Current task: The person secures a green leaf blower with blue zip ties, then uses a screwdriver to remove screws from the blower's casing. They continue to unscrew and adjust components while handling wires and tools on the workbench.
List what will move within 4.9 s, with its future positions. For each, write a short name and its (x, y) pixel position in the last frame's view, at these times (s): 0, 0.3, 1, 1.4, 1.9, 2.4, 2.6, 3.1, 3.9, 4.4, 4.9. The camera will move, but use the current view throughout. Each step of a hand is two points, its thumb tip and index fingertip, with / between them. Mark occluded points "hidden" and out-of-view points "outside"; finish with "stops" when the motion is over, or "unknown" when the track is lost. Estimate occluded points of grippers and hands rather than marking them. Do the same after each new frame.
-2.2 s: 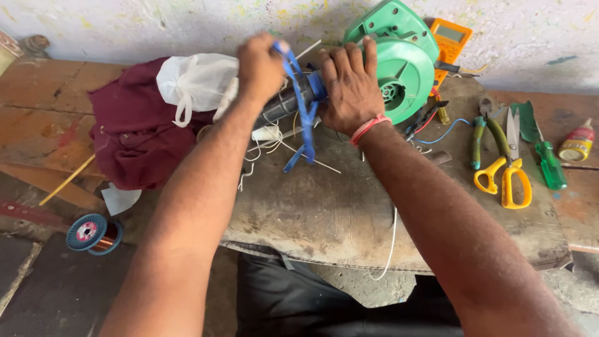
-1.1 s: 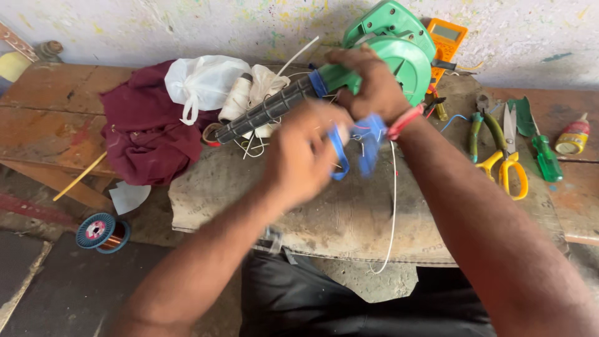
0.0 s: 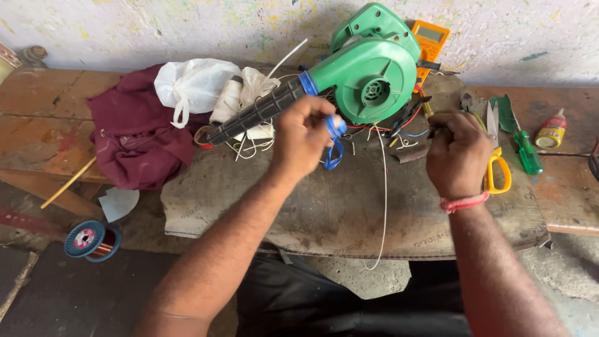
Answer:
black ribbed blower nozzle: (257, 112) (257, 112) (257, 112) (257, 112) (257, 112) (257, 112) (257, 112) (257, 112) (257, 112) (247, 113) (265, 102)
crumpled blue tape strip: (334, 140) (344, 139) (340, 139) (326, 133) (321, 139) (327, 151) (326, 151) (335, 154) (344, 155) (319, 194) (444, 100)
left hand: (339, 118)/(333, 111) (343, 141)/(335, 136) (331, 143)/(339, 134) (314, 128)/(319, 126) (320, 130)/(317, 123) (315, 122)/(314, 117) (320, 126)/(323, 122) (325, 129)/(322, 129) (316, 110)/(316, 101) (316, 106)/(310, 103) (324, 110)/(315, 100)
right hand: (444, 127)/(432, 122) (453, 118)/(458, 115) (452, 104)/(445, 102) (341, 161)/(336, 119) (330, 133)/(324, 123) (326, 154)/(328, 157) (329, 146)/(331, 157) (322, 122)/(320, 110) (327, 128)/(323, 134) (319, 208)/(309, 199) (458, 83)/(451, 78)

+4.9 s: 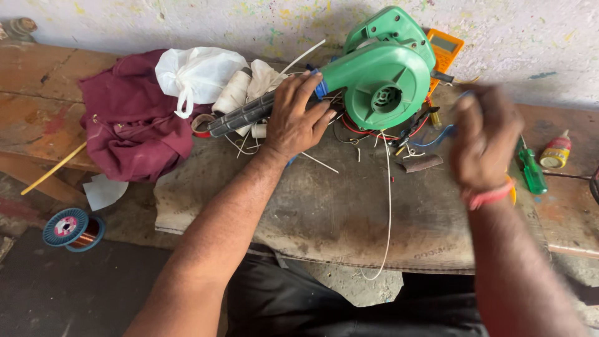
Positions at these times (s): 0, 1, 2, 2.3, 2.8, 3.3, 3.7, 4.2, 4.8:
crumpled blue tape strip: (455, 117) (469, 143) stops
left hand: (332, 115)/(325, 105) (298, 100)/(299, 74) (317, 60)/(307, 76) (319, 65)/(321, 76) (314, 74)/(319, 89) (311, 72)/(312, 85) (315, 63)/(303, 67) (316, 65)/(318, 87) (318, 72)/(315, 73)
right hand: (471, 102)/(463, 96) (352, 112)/(343, 121) (314, 110)/(314, 114) (315, 110)/(317, 112) (316, 109)/(312, 116) (313, 106)/(318, 107) (341, 75)/(350, 47) stops

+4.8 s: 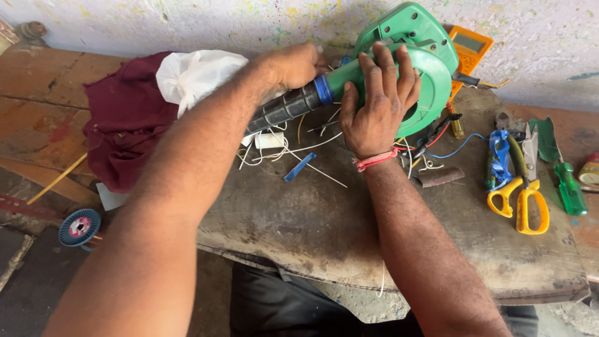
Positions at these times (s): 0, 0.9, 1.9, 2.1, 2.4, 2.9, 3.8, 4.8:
green electric blower: (412, 75) (408, 71) (399, 79) stops
long blue tape strip: (323, 90) (318, 86) (325, 138) (321, 159) (315, 165) (327, 102) (321, 98) (312, 120)
left hand: (330, 74)/(327, 76) (306, 54)/(310, 73) (325, 202)/(322, 178) (326, 216)/(321, 173) (310, 168)/(309, 145) (332, 77)/(334, 94) (319, 82)/(324, 92) (334, 176)/(320, 173)
right hand: (350, 83)/(363, 52) (332, 86)/(349, 56) (344, 89)/(355, 92) (314, 130)/(332, 124) (331, 133)/(332, 112) (331, 137)/(327, 123) (332, 120)/(339, 90) (343, 112)/(336, 70)

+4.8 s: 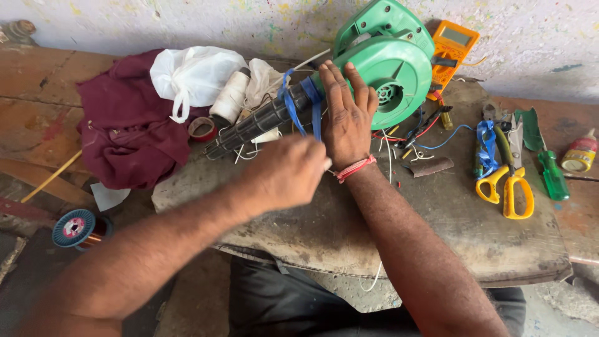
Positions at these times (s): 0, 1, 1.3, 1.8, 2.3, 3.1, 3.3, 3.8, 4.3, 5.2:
long blue tape strip: (303, 110) (309, 130) (311, 117) (311, 161) (304, 156) (309, 95) (310, 89) (309, 97) (302, 139) (337, 218)
left hand: (326, 165)/(312, 162) (308, 164)/(309, 142) (298, 73)/(294, 75) (311, 71)/(316, 86) (307, 76)/(304, 76) (289, 78)/(296, 74) (291, 75)/(296, 67) (302, 125)/(297, 125) (291, 174)/(275, 168) (304, 100)/(299, 78)
right hand: (333, 103)/(324, 62) (317, 121)/(318, 112) (315, 125)/(315, 118) (308, 127)/(304, 115) (310, 125)/(317, 125) (324, 108)/(328, 75) (294, 122)/(323, 67) (305, 111)/(317, 67) (332, 104)/(322, 69) (325, 123)/(325, 110)

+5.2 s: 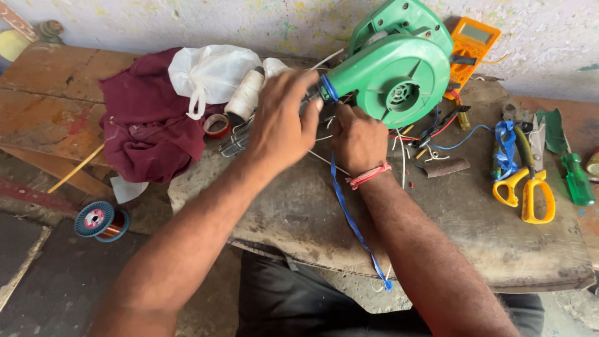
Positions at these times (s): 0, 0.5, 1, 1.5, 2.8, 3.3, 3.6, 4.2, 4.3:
black ribbed blower nozzle: (240, 140) (240, 140) (240, 140) (240, 140) (240, 140) (240, 140) (280, 111) stops
long blue tape strip: (348, 215) (349, 217) (341, 216) (343, 205) (339, 236) (363, 249) (363, 251) (358, 245) (357, 243)
left hand: (317, 96)/(312, 73) (318, 71)/(324, 86) (321, 71)/(318, 77) (315, 60)/(305, 60) outside/(374, 307) (312, 110)/(302, 86) (322, 103)/(313, 77) (325, 62)/(331, 84) (328, 62)/(334, 84)
right hand: (337, 120)/(337, 106) (330, 123)/(330, 121) (325, 118)/(329, 115) (343, 109)/(339, 65) (332, 117)/(336, 108) (338, 120)/(340, 106) (336, 130)/(336, 101) (328, 125)/(322, 114) (324, 126)/(324, 114)

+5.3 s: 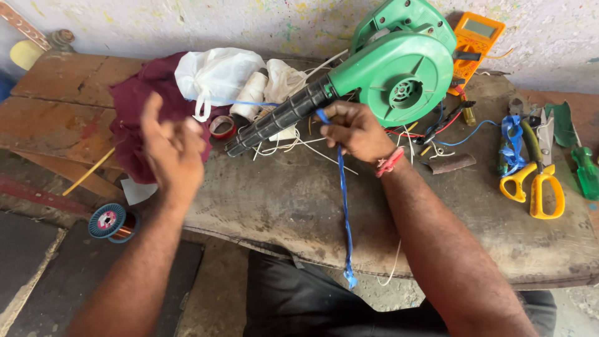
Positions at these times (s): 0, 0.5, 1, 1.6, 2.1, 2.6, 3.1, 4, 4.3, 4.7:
green electric blower: (402, 66) (402, 66) (402, 66) (413, 61) (414, 62) (416, 63) (413, 65) (423, 66) (419, 65) (412, 67)
black ribbed blower nozzle: (281, 115) (281, 115) (281, 115) (287, 120) (282, 109) (283, 108) (220, 110) (237, 70) stops
long blue tape strip: (343, 183) hidden hidden outside stops
left hand: (188, 122)/(158, 96) (270, 182)/(272, 172) (279, 183)/(278, 177) (335, 120)/(316, 85) (334, 116)/(322, 95) (330, 117)/(324, 85) (268, 110)/(251, 75) (362, 93)/(359, 62) (357, 77)/(357, 55) (357, 92)/(350, 57)

